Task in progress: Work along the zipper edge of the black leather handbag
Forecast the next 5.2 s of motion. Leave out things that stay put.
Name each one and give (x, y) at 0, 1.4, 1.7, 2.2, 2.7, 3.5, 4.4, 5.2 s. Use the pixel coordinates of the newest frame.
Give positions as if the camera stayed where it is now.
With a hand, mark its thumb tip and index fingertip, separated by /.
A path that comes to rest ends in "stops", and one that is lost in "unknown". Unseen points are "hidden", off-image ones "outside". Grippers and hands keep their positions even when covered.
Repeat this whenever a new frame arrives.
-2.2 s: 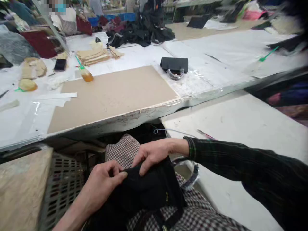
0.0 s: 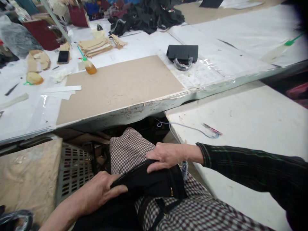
black leather handbag with zippered lining: (144, 189) (150, 178) (148, 180) (151, 184) (153, 187) (143, 188) (138, 187) (146, 185)
left hand: (126, 187)/(117, 193) (133, 170)/(131, 180) (131, 176)/(127, 185) (134, 175)/(134, 177) (149, 166)/(146, 177) (125, 169)/(124, 172) (108, 186)/(113, 175) (115, 198)/(121, 181)
right hand: (148, 173)/(155, 162) (151, 165)/(148, 166) (164, 163)/(155, 159) (161, 161)/(169, 167) (156, 166)/(155, 170) (137, 175)/(136, 169) (127, 165)/(131, 160) (132, 164)/(127, 166)

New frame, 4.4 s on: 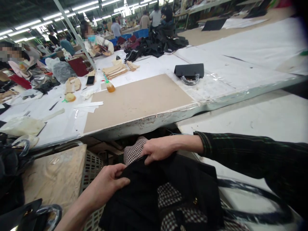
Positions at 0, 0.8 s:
black leather handbag with zippered lining: (156, 186) (164, 186)
left hand: (133, 181)/(134, 175) (139, 191)/(141, 181)

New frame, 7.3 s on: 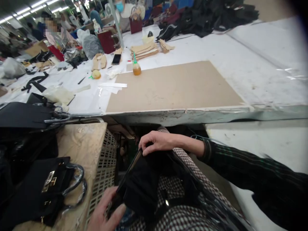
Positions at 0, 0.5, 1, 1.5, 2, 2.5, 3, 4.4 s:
black leather handbag with zippered lining: (154, 183) (156, 177) (159, 177) (158, 178) (162, 176) (161, 178) (162, 184) (183, 191)
left hand: (124, 200)/(121, 189) (131, 178)/(124, 175) (134, 176)/(129, 177) (141, 164)/(140, 163) (143, 162)/(146, 162) (147, 154)/(144, 164) (135, 182)/(142, 184) (155, 177)/(154, 179)
right hand: (144, 156)/(145, 152) (147, 153)/(148, 151) (146, 152)/(149, 150) (146, 152)/(149, 150) (148, 152)/(150, 150) (148, 153)/(144, 150) (151, 156)/(149, 156) (221, 186)/(206, 177)

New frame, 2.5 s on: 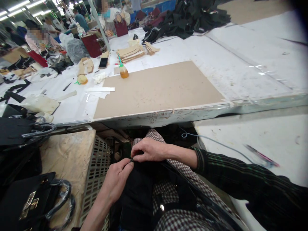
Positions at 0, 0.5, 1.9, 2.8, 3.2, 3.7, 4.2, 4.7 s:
black leather handbag with zippered lining: (148, 186) (150, 192) (168, 198) (156, 188) (155, 189) (169, 182) (175, 180) (173, 184)
left hand: (133, 161)/(131, 172) (120, 195)/(129, 195) (141, 187)/(141, 188) (147, 171)/(149, 164) (145, 171)/(148, 165) (154, 166)/(152, 160) (160, 161)/(153, 160) (161, 161)/(159, 163)
right hand: (135, 160)/(132, 157) (138, 163)/(137, 163) (203, 189)/(191, 180) (158, 168)/(159, 168) (156, 170)/(150, 163) (189, 164)/(183, 161) (193, 163)/(184, 160) (188, 162)/(186, 163)

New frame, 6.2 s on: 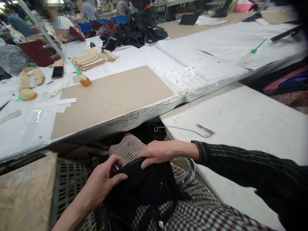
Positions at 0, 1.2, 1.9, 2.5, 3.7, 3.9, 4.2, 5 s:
black leather handbag with zippered lining: (141, 187) (143, 187) (143, 186) (143, 187) (138, 188) (135, 191) (148, 189) (152, 185)
left hand: (127, 174)/(123, 168) (126, 167)/(125, 169) (127, 164)/(124, 168) (130, 164)/(130, 166) (115, 179)/(120, 162) (114, 183)/(114, 174) (120, 181)/(124, 176) (126, 171)/(126, 176)
right hand: (143, 170)/(148, 162) (139, 163)/(139, 157) (136, 160)/(140, 158) (136, 161)/(138, 161) (123, 175)/(128, 173) (123, 174)/(128, 173) (140, 165)/(147, 162) (138, 165)/(132, 168)

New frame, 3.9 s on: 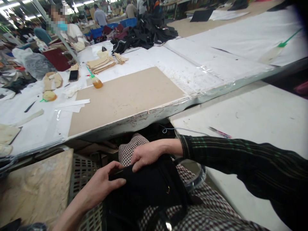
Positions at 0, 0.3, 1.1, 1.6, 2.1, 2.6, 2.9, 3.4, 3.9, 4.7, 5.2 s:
black leather handbag with zippered lining: (145, 190) (158, 189) (162, 185) (143, 192) (148, 176) (149, 170) (155, 169) (160, 161) (160, 161) (162, 159) (169, 167)
left hand: (125, 180)/(125, 172) (131, 178)/(135, 175) (137, 170)/(137, 174) (117, 171)/(119, 163) (130, 159)/(131, 156) (136, 155)/(136, 154) (144, 153)/(143, 142) (147, 147)/(155, 142) (150, 146)/(154, 144) (148, 143)/(154, 141) (149, 150)/(150, 154)
right hand: (134, 172)/(138, 172) (150, 165)/(157, 163) (148, 165)/(142, 167) (164, 191)/(145, 169) (166, 175)/(153, 158) (163, 170)/(150, 152) (164, 163)/(156, 159) (165, 154)/(158, 151) (164, 155)/(159, 151) (173, 157)/(162, 148) (179, 155)/(165, 147)

